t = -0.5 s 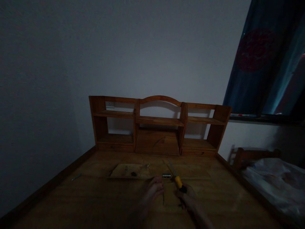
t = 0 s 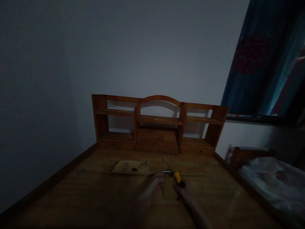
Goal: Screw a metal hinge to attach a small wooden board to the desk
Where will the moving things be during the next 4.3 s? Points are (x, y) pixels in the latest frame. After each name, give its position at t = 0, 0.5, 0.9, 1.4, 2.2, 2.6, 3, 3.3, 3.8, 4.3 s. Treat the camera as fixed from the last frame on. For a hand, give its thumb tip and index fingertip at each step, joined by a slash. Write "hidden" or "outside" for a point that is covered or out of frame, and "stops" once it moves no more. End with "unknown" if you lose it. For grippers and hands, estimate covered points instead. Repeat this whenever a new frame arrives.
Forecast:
yellow and black screwdriver: (176, 176) (177, 174) (178, 174) (177, 174) (176, 172) stops
small wooden board: (170, 188) (169, 186) (170, 186) (169, 185) (168, 185) stops
left hand: (162, 181)/(163, 176) (163, 183)/(164, 179) (163, 178)/(160, 177) (160, 174)/(162, 175) (156, 169)/(157, 173) (161, 174)/(163, 165) (161, 174)/(165, 167) (161, 174)/(165, 170) (158, 171)/(160, 171) (160, 180)/(163, 176)
right hand: (174, 185)/(176, 184) (174, 183)/(178, 183) (174, 182)/(177, 181) (173, 184)/(177, 181) (172, 182)/(175, 181) (169, 180)/(172, 177) stops

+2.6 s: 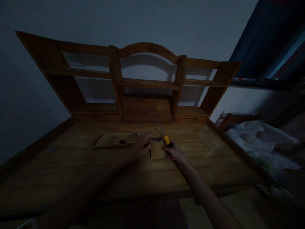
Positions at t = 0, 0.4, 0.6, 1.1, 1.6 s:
left hand: (153, 143)/(156, 134) (153, 143)/(157, 136) (153, 143)/(157, 140) (150, 141)/(152, 140) (153, 149)/(155, 145)

